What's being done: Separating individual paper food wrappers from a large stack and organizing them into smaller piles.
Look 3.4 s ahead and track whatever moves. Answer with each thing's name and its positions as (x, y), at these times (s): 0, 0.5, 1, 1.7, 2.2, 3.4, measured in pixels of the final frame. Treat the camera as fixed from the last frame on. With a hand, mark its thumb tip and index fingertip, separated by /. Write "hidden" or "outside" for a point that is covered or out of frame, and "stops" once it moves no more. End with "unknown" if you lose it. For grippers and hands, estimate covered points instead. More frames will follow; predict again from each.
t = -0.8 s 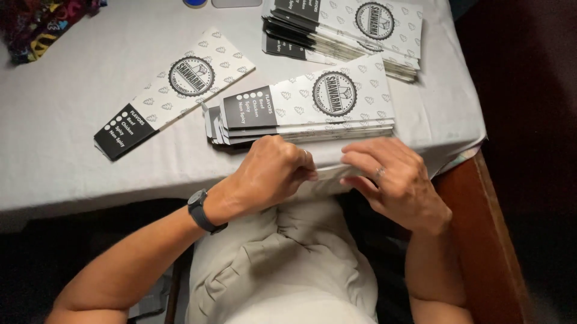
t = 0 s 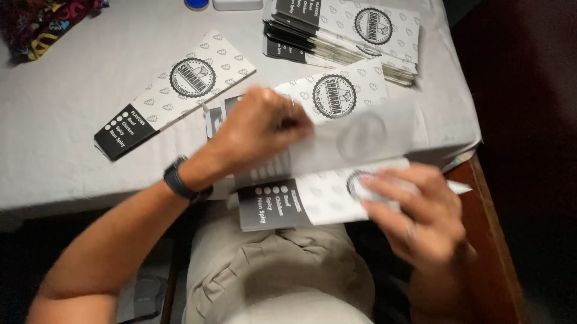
bunch of black-and-white paper wrappers: (334, 198) (341, 241) (331, 177) (329, 196) (358, 219) (334, 186)
black-and-white shawarma wrapper: (329, 144) (313, 88) (309, 93) (309, 93) (309, 93) hidden
black-and-white shawarma wrapper: hidden hidden hidden hidden (318, 53) (306, 88)
left hand: (306, 133)/(309, 133) (292, 80)/(293, 90) (317, 179)/(312, 177) (329, 174)/(314, 175) (291, 38)/(290, 49) (315, 134)/(310, 138)
right hand: (365, 208)/(362, 207) (380, 245)/(365, 235) (345, 173)/(343, 170) (345, 184)/(364, 186) (391, 256)/(391, 252) (356, 189)/(372, 186)

